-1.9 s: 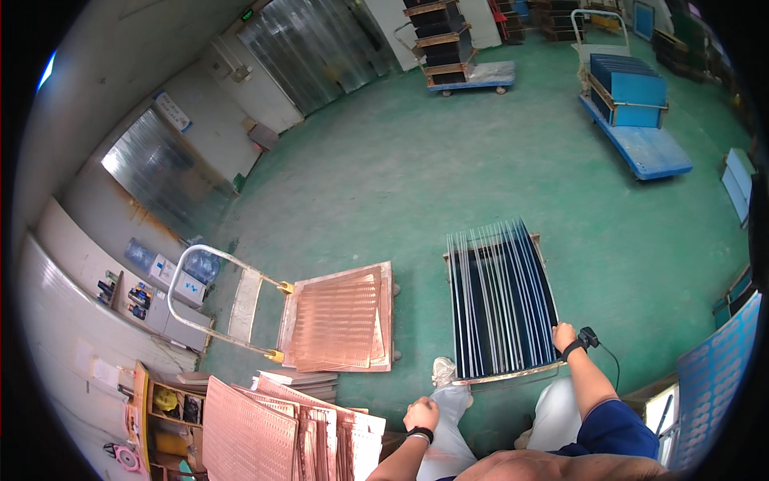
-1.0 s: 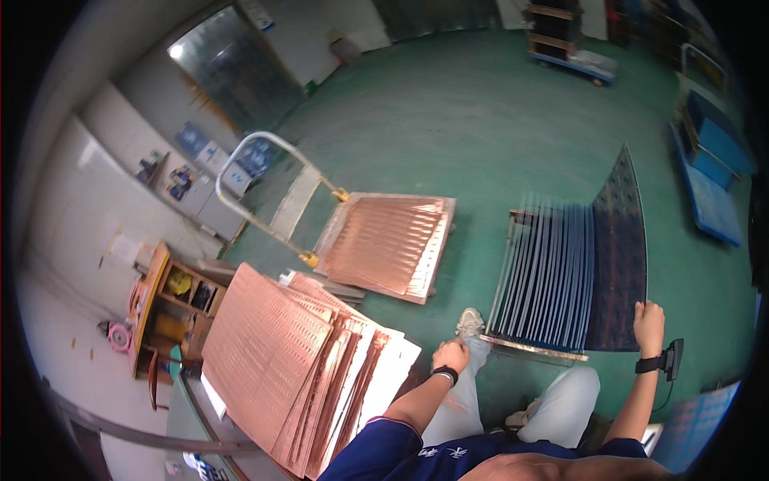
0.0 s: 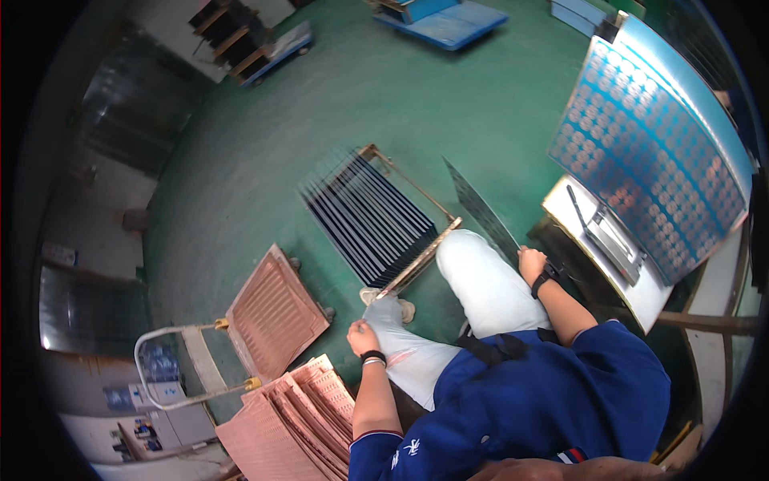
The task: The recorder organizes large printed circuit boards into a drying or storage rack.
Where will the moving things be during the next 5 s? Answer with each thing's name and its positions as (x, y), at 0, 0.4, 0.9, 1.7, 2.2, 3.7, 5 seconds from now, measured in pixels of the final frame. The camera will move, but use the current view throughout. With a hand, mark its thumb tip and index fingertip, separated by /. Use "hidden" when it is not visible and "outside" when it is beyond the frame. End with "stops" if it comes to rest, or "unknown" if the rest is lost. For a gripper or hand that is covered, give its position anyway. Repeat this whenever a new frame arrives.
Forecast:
blue circuit board with copper traces: (484, 215) (510, 229) (519, 221) (513, 205) (513, 205) hidden hidden
blue circuit board with copper traces: hidden hidden hidden hidden (389, 190) (394, 222) (406, 209)
left hand: (363, 324)/(364, 322) (364, 327)/(365, 324) (372, 264)/(373, 260) (418, 215)/(406, 202) (429, 216)/(418, 217) (325, 322)/(340, 321) (340, 322)/(367, 325)
right hand: (519, 252)/(523, 255) (551, 257)/(554, 258) (511, 249)/(510, 231) (473, 239)/(470, 231) (474, 237)/(471, 231) (499, 197)/(484, 179) (530, 195)/(520, 176)

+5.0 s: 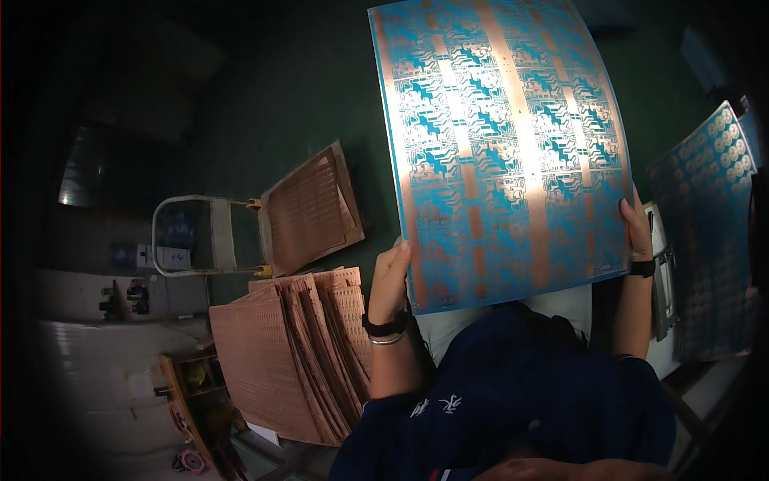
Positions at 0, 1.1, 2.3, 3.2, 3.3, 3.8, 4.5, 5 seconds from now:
blue circuit board with copper traces: (511, 150) (533, 132) (508, 129) (520, 123) (550, 158) (585, 160) (584, 160) (535, 151)
left hand: (400, 239)/(425, 253) (444, 253)/(442, 243) (414, 246)/(418, 246) (427, 253)/(429, 226) (434, 255)/(437, 231) (462, 291)/(467, 249) (476, 290)/(485, 252) (425, 264)/(419, 236)
right hand: (623, 199)/(617, 176) (648, 207)/(639, 198) (632, 224)/(618, 189) (684, 176)/(662, 146) (676, 175)/(654, 148) (665, 171)/(643, 149) (654, 171)/(632, 147) (691, 180)/(675, 150)

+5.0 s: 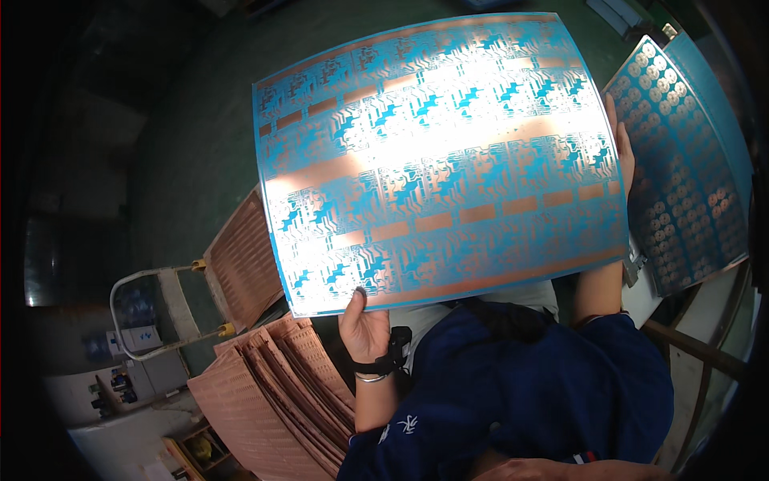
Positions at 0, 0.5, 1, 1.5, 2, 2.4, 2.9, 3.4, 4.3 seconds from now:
blue circuit board with copper traces: (439, 150) (424, 161) (425, 163) (440, 170) (447, 173) (407, 141) (365, 155) (378, 177) (357, 170)
left hand: (359, 293)/(347, 266) (334, 297)/(325, 270) (331, 299)/(323, 272) (316, 301)/(317, 274) (308, 299)/(308, 273) (336, 278)/(316, 244) (313, 284)/(301, 261) (303, 288)/(293, 268) (318, 287)/(309, 270)
right hand: (621, 127)/(596, 102) (609, 127)/(586, 104) (612, 130)/(590, 107) (600, 130)/(576, 107) (593, 129)/(570, 110) (543, 151)/(526, 133) (601, 142)/(566, 123) (557, 167)/(533, 151) (539, 183)/(522, 165)

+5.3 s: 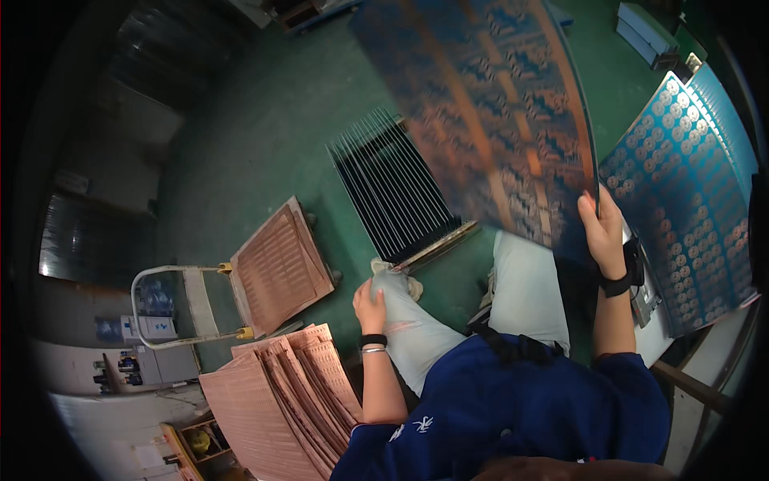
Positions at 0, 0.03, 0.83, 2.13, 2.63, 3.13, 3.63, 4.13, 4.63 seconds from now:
blue circuit board with copper traces: (493, 114) (504, 109) (435, 134) (419, 146) (431, 159) (428, 155) hidden hidden hidden
blue circuit board with copper traces: hidden hidden hidden hidden hidden (419, 157) (417, 165) (452, 118) (417, 184)
left hand: (382, 289)/(372, 277) (383, 292)/(373, 280) (375, 281)/(374, 280) (374, 283)/(374, 283) (375, 286)/(376, 283) (376, 285)/(376, 283) (376, 284)/(376, 282) (375, 265)/(379, 264) (326, 247)/(323, 230)
right hand: (577, 201)/(573, 177) (579, 191)/(578, 166) (470, 161)/(465, 146) (435, 153)/(434, 149) (456, 184)/(452, 170) (445, 203)/(435, 178) (445, 200)/(446, 202) (554, 142)/(552, 154) (565, 208)/(558, 220)

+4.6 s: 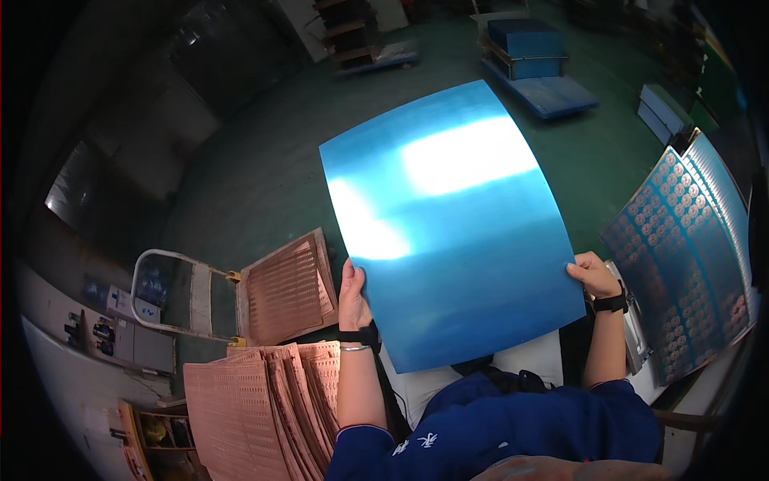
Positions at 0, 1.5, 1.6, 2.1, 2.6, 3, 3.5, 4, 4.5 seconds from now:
blue circuit board with copper traces: (451, 228) (436, 194) (431, 193) (457, 232) (460, 237) (452, 244) (417, 188) (452, 239) (460, 252)
left hand: (360, 270)/(358, 256) (367, 317)/(377, 290) (375, 321)/(382, 294) (377, 301)/(372, 279) (374, 303)/(370, 282) (333, 317)/(334, 293) (419, 306)/(406, 277) (375, 299)/(375, 279) (385, 289)/(384, 273)
right hand: (571, 260)/(564, 272) (555, 220)/(544, 200) (551, 224)/(540, 203) (606, 228)/(598, 219) (612, 236)/(604, 228) (621, 242)/(601, 234) (540, 267)/(528, 252) (600, 237)/(586, 222) (590, 243)/(583, 230)

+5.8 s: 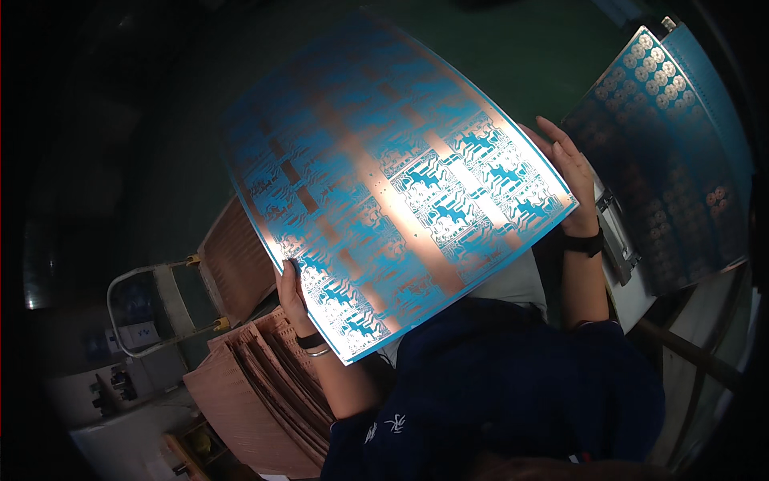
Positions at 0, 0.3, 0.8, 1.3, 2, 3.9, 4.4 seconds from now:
blue circuit board with copper traces: (384, 180) (376, 176) (361, 115) (370, 144) (377, 141) (372, 104) (365, 91)
left hand: (286, 263)/(298, 245) (279, 275)/(289, 252) (284, 283)/(288, 247) (293, 275)/(288, 246) (276, 283)/(270, 260) (339, 258)/(338, 258) (338, 256)/(338, 255)
right hand: (559, 142)/(539, 120) (548, 143)/(516, 129) (498, 152)/(482, 133) (585, 138)/(574, 116) (577, 148)/(568, 121) (422, 138)/(412, 115) (404, 124)/(391, 93)

